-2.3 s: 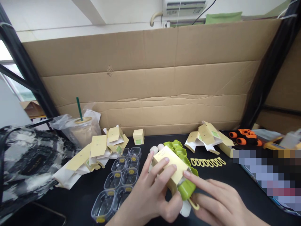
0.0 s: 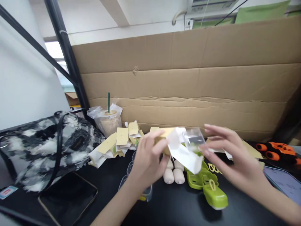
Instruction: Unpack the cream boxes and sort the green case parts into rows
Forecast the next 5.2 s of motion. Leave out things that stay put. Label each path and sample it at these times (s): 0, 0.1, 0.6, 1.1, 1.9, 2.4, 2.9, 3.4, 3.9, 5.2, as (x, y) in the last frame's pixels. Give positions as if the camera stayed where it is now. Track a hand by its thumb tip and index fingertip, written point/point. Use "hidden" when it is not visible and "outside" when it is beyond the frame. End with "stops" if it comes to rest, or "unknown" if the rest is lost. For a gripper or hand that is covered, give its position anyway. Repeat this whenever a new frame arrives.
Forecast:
cream carton with green label: (170, 139) (151, 130) (130, 125) (145, 128) (182, 156) (179, 150) (180, 150) (180, 150) (179, 148) (254, 116)
clear plastic case cup: (194, 138) (182, 124) (157, 139) (156, 139) stops
left hand: (163, 150)/(169, 142) (153, 141)/(146, 129) (141, 132)/(115, 123) (152, 136)/(133, 124) (183, 161)/(177, 156) (178, 156)/(173, 151) (181, 155)/(170, 149) (184, 157)/(167, 146) (184, 157)/(167, 145) (177, 151)/(171, 147)
right hand: (204, 150)/(199, 150) (191, 135)/(188, 136) (156, 140)/(155, 136) (156, 140)/(154, 136) (201, 183)/(191, 175) (207, 182)/(192, 176) (203, 179)/(192, 171) (204, 175)/(191, 168) (195, 177)/(192, 175) (253, 124)/(247, 122)

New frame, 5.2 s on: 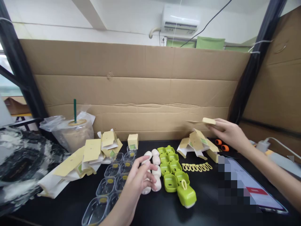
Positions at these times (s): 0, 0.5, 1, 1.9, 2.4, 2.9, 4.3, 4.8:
cream carton with green label: (203, 123) (208, 142) (223, 146) stops
green case lid: (186, 194) (186, 194) (186, 194) (178, 199) (176, 201) (176, 201) (186, 188) (173, 192)
white rounded insert: (190, 205) (190, 205) (190, 205) (169, 205) (171, 207) (171, 208) (151, 207) hidden
yellow loop strap: (184, 184) (184, 184) (184, 184) (184, 192) hidden hidden (194, 182) (183, 192)
left hand: (152, 160)/(148, 156) (153, 161)/(153, 165) (153, 164)/(156, 167) (166, 178)/(174, 189) (187, 221)/(171, 189) (186, 215)/(173, 188) (168, 197)/(167, 197) (178, 187)/(172, 186)
right hand: (210, 127)/(206, 126) (216, 140)/(212, 139) (209, 131)/(207, 130) (185, 207)/(183, 189) outside/(168, 195) (184, 217)/(168, 198) (183, 201)/(183, 173) (182, 195)/(182, 192)

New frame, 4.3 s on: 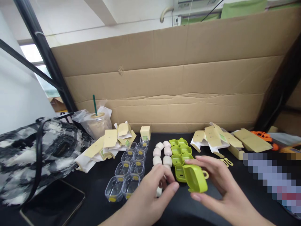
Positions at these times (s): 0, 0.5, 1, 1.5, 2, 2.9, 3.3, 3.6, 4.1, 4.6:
green case lid: (195, 178) (181, 180) (182, 184) (184, 184) (187, 198) (185, 189) stops
white rounded insert: (159, 190) hidden hidden hidden hidden (155, 185) stops
yellow loop strap: (206, 175) (192, 181) (192, 181) (191, 182) (184, 178) (172, 172) (180, 182) (226, 149) (232, 159) (230, 160)
left hand: (176, 184)/(176, 184) (187, 176)/(181, 175) (188, 189)/(183, 183) (187, 188)/(187, 183) (184, 200)/(185, 196) (171, 170)/(173, 168) (183, 183)/(180, 175) (176, 176)/(176, 167) (180, 184)/(183, 186) (178, 182)/(181, 182)
right hand: (192, 190)/(193, 164) (191, 185)/(191, 182) (188, 186)/(194, 191) (190, 190)/(188, 177) (191, 204)/(191, 205) (190, 198)/(187, 193) (192, 193)/(181, 189) (225, 151)/(225, 155) (226, 157)/(228, 154) (197, 137)/(195, 138)

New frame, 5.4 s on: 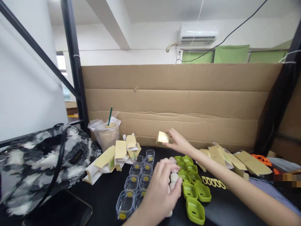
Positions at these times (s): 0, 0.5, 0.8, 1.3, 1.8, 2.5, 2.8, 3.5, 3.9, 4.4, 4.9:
cream carton with green label: (163, 139) (186, 187) (181, 178) (178, 174) (183, 176) (171, 165) (169, 160) (186, 175) (185, 173) (185, 178) (185, 186)
green and clear case with yellow loop: hidden hidden hidden hidden (190, 179) (211, 174) (216, 206) (216, 193) stops
left hand: (178, 179)/(180, 169) (186, 197)/(189, 170) (174, 185)/(182, 163) (170, 181)/(178, 182) (177, 181)/(181, 191) (166, 171)/(170, 160) (172, 166)/(159, 147) (191, 180)/(172, 168) (185, 171)/(175, 167) (185, 172)/(168, 166) (183, 173)/(167, 163)
right hand: (163, 142)/(162, 135) (192, 197)/(191, 175) (203, 199)/(201, 189) (203, 203)/(189, 197) (201, 190)/(194, 191) (223, 177)/(230, 182) (227, 201)/(224, 202) (212, 209)/(193, 207) (201, 208)/(195, 210) (199, 207)/(193, 213) (203, 215)/(186, 210)

